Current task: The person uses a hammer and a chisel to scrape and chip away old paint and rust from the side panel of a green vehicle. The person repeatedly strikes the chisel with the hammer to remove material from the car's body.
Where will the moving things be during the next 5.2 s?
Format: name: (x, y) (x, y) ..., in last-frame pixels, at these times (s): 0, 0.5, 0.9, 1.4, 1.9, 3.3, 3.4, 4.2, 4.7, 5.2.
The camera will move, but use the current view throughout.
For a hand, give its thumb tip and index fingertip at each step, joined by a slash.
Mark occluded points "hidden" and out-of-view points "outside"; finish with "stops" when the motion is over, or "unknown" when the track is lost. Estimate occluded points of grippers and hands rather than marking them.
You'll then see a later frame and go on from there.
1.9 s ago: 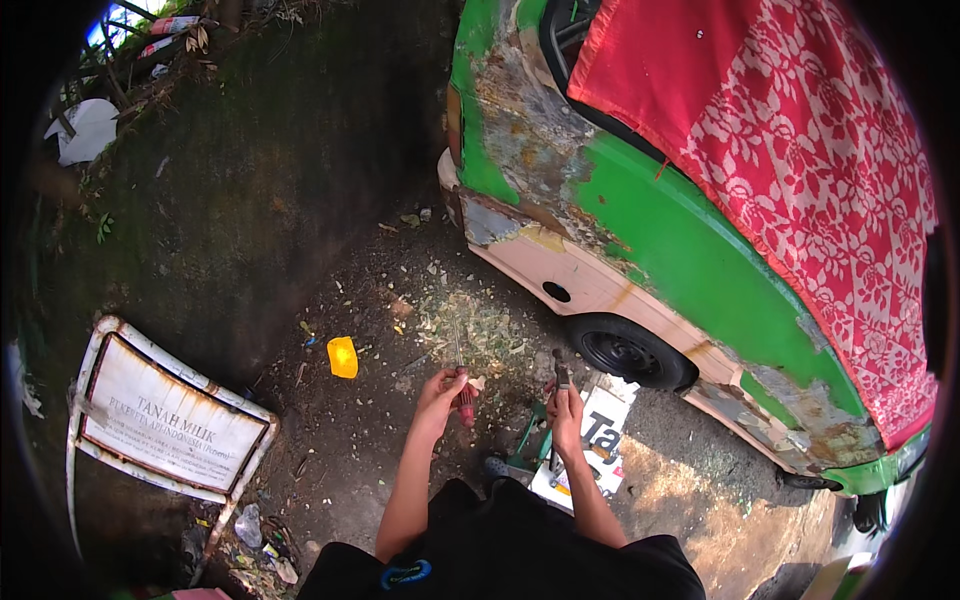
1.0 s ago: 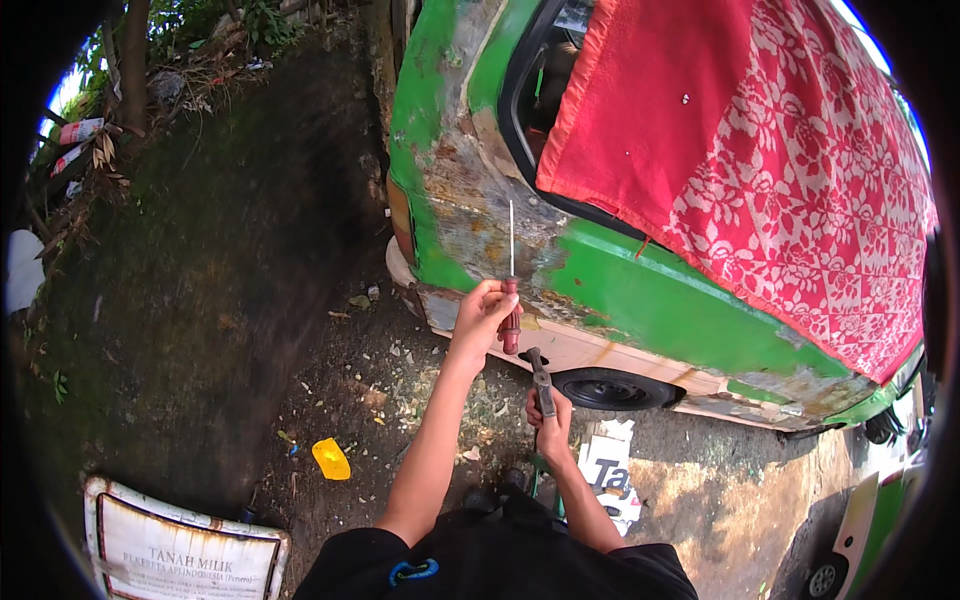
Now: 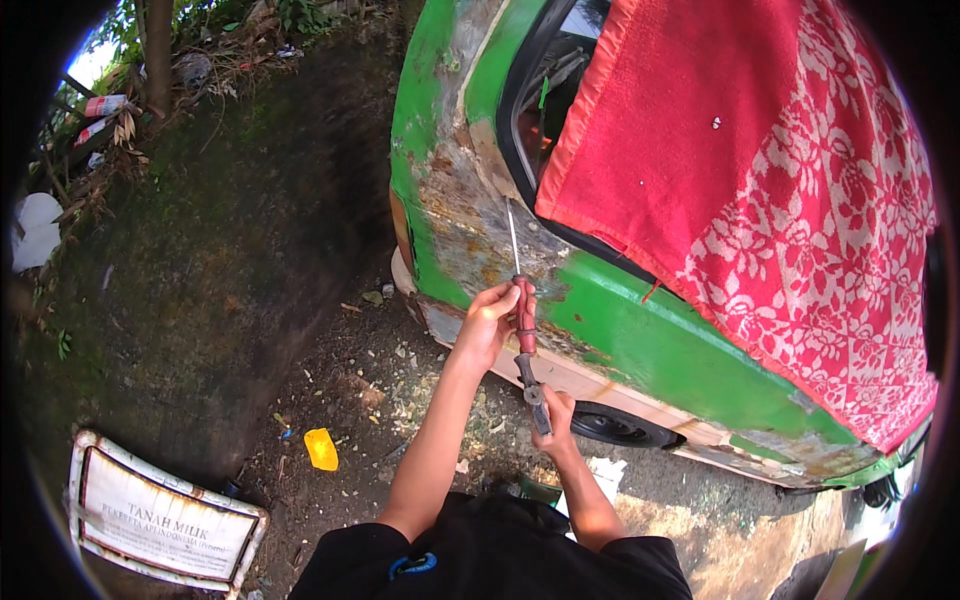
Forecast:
red-handled screwdriver (chisel): (521, 280) (521, 278) (524, 273) (518, 311) (529, 281) (543, 273) (545, 272) (550, 261) (552, 263) (562, 268)
metal hammer: (535, 399) (552, 389) (570, 406) (580, 398) (583, 401) (589, 421) (589, 415) (596, 390) (601, 385) (635, 398)
left hand: (516, 288)/(529, 290) (517, 284)/(531, 285) (520, 276)/(533, 278) (515, 317)/(530, 317) (527, 287)/(541, 293) (536, 267)/(554, 278) (538, 264)/(556, 275) (539, 251)/(556, 263) (541, 252)/(558, 264) (554, 256)/(570, 269)
right hand: (534, 404)/(536, 406) (545, 397)/(548, 398) (557, 402)/(552, 406) (573, 413)/(559, 406) (581, 412)/(556, 410) (577, 416)/(574, 415) (578, 414)/(576, 412) (582, 389)/(584, 400) (592, 398)/(588, 406) (634, 413)/(602, 416)

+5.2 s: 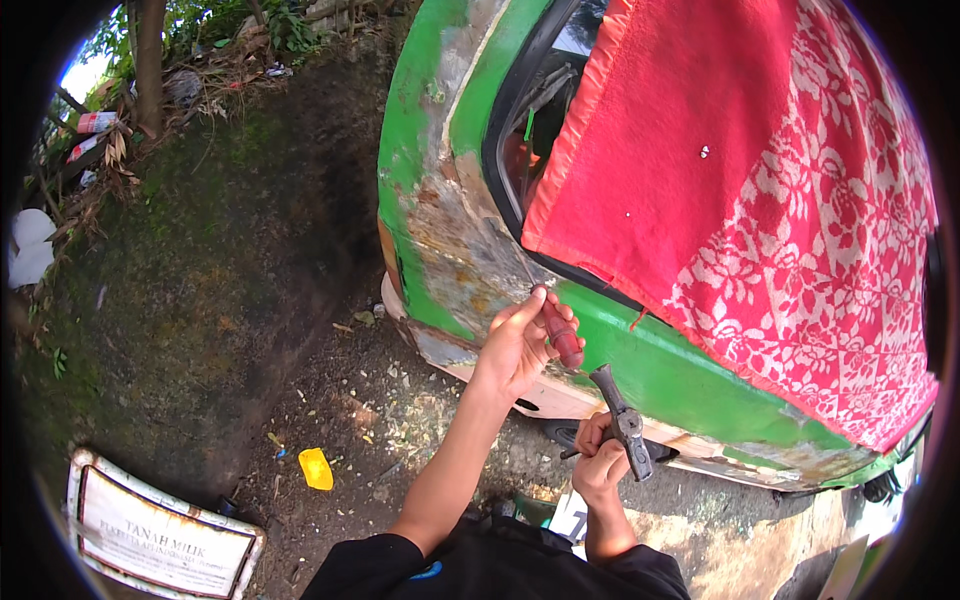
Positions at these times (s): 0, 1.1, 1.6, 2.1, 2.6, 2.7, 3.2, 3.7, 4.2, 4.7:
red-handled screwdriver (chisel): (546, 301) (530, 306) (530, 303) (537, 304) (560, 292) (567, 291) (540, 295) (540, 314) (528, 320) (525, 318)
metal hammer: (619, 426) (587, 444) (601, 454) (611, 450) (635, 409) (636, 410) (625, 437) (607, 424) (566, 440) (571, 452)
left hand: (537, 290)/(553, 302) (526, 293)/(540, 308) (525, 288)/(539, 305) (530, 285)/(545, 302) (552, 273)/(570, 290) (559, 272)/(575, 290) (529, 275)/(547, 293) (541, 302)/(552, 322) (536, 306)/(539, 334) (531, 302)/(530, 332)
right hand: (618, 443)/(588, 443) (561, 458)/(570, 449) (578, 450)/(573, 454) (579, 432)/(572, 439) (638, 424)/(608, 423) (642, 426)/(612, 424) (621, 458)/(596, 437) (609, 440)/(578, 436) (552, 453)/(557, 448) (554, 430)/(556, 433)

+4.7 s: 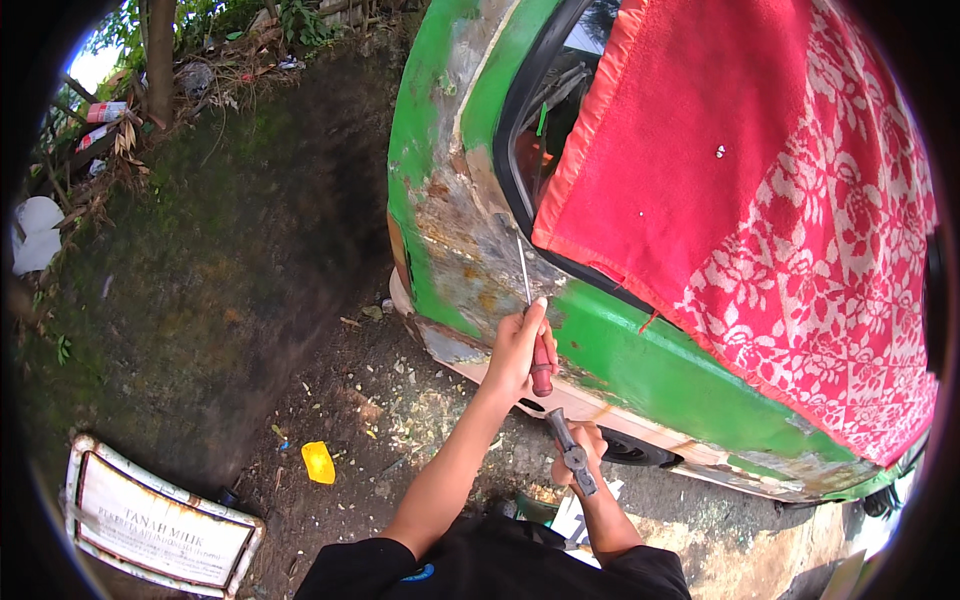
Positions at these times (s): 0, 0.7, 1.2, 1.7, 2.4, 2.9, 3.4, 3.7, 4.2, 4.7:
red-handled screwdriver (chisel): (533, 318) (531, 318) (537, 316) (547, 310) (547, 314) (517, 300) (531, 316) (533, 314) (521, 300) (524, 316)
metal hammer: (574, 456) (557, 449) (577, 437) (582, 431) (588, 425) (593, 435) (590, 452) (603, 449) (569, 430) (574, 436)
left hand: (539, 301)/(538, 332) (539, 296)/(538, 328) (543, 293)/(546, 324) (550, 293)/(555, 325) (554, 300)/(559, 330) (525, 280)/(526, 311) (537, 298)/(538, 330) (537, 293)/(540, 324) (526, 279)/(532, 310) (533, 297)/(532, 329)
right hand: (558, 432)/(560, 436) (558, 440)/(556, 441) (568, 435)/(571, 439) (566, 427)/(568, 434) (590, 452)/(572, 443) (590, 454)/(564, 438) (580, 464)/(561, 448) (579, 446)/(570, 446) (554, 447)/(561, 444) (565, 445)/(550, 447)

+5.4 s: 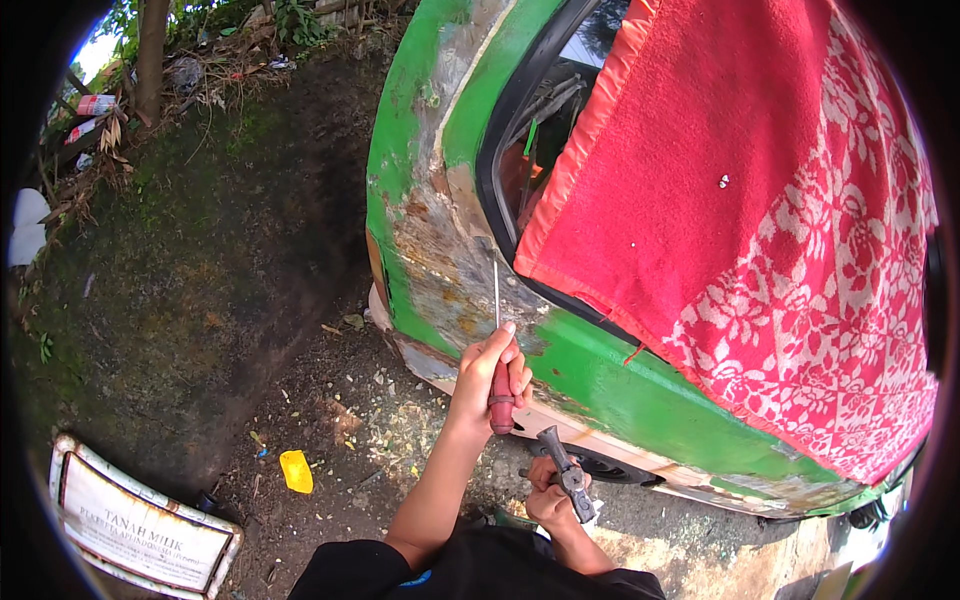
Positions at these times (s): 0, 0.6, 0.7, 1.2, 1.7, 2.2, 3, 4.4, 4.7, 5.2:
red-handled screwdriver (chisel): (499, 346) (497, 342) (501, 342) (524, 337) (524, 325) (504, 344) (501, 348) (514, 343) stops
metal hammer: (569, 478) (561, 485) (562, 511) (592, 480) (614, 472) (566, 469) (518, 484) (543, 467) (543, 466) (556, 483)
left hand: (505, 324)/(506, 360) (502, 314)/(505, 350) (505, 312)/(507, 348) (524, 306)/(531, 339) (524, 297)/(532, 330) (516, 327)/(515, 360) (516, 331)/(508, 363) (527, 322)/(523, 357) stops
right hand: (554, 479)/(544, 481) (532, 478)/(541, 479) (532, 486)/(537, 481) (567, 498)/(563, 480) (606, 492)/(575, 477) (563, 479)/(536, 481) (503, 476)/(517, 472) (527, 461)/(546, 462) (535, 459)/(548, 462) (535, 460)/(543, 459)

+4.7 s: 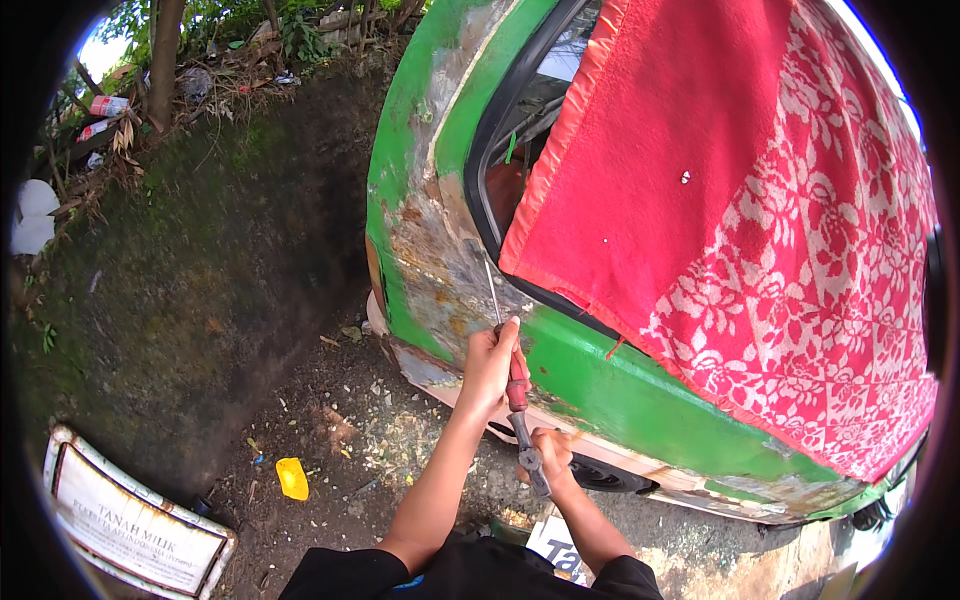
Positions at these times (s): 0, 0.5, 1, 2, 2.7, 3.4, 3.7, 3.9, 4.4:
metal hammer: (531, 457) (545, 476) (555, 485) (557, 444) (543, 453) (557, 447) (570, 452) (542, 444) (546, 453)
left hand: (517, 319)/(515, 350) (514, 320)/(512, 352) (517, 323)/(515, 354) (514, 322)/(522, 344) (520, 331)/(523, 359) (534, 322)/(542, 359) (529, 323)/(538, 361) (530, 321)/(540, 362) (510, 312)/(519, 351)
right hand: (523, 451)/(536, 453) (524, 454)/(531, 452) (535, 483)/(535, 469) (582, 437)/(553, 434) (577, 447)/(545, 445) (585, 449)/(558, 435) (601, 456)/(571, 444) (580, 449)/(546, 449) (577, 451)/(546, 453)

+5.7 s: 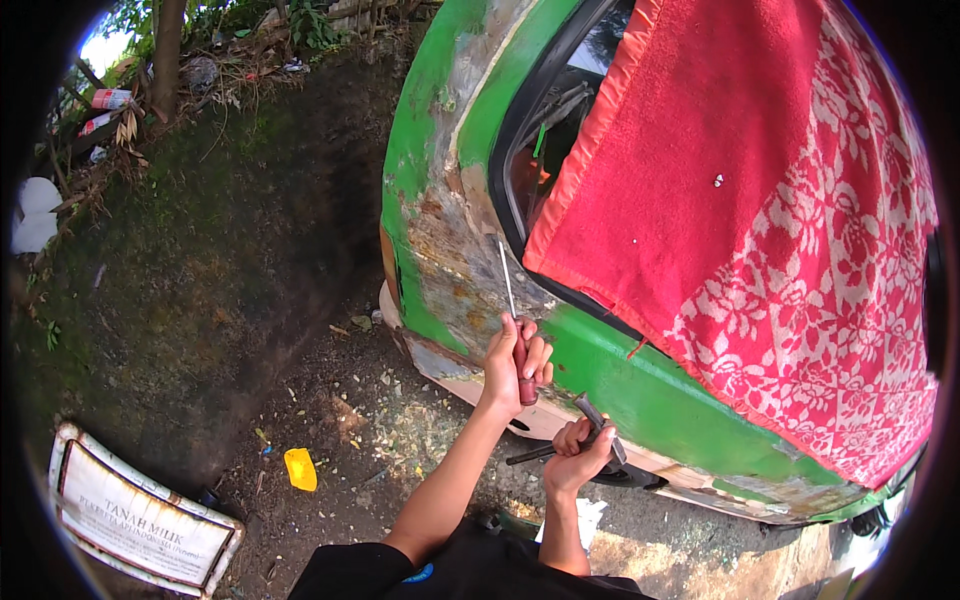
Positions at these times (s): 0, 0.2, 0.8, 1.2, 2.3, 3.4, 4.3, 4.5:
red-handled screwdriver (chisel): (516, 325) (507, 320) (508, 321) (510, 321) (530, 313) (523, 303) (507, 302) (479, 284)
metal hammer: (586, 438) (587, 439) (586, 437) (584, 437) (604, 464) (611, 431) (585, 420) (586, 418)
left hand: (499, 313)/(528, 338) (493, 309)/(521, 334) (491, 311)/(520, 332) (493, 311)/(521, 333) (511, 296)/(543, 315) (504, 286)/(537, 305) (490, 289)/(519, 316) (466, 271)/(494, 295)
right hand: (620, 429)/(585, 437) (618, 428)/(585, 436) (620, 428)/(585, 435) (616, 429)/(582, 436) (589, 471)/(579, 444) (613, 442)/(591, 424) (600, 415)/(579, 417) (603, 414)/(580, 417)

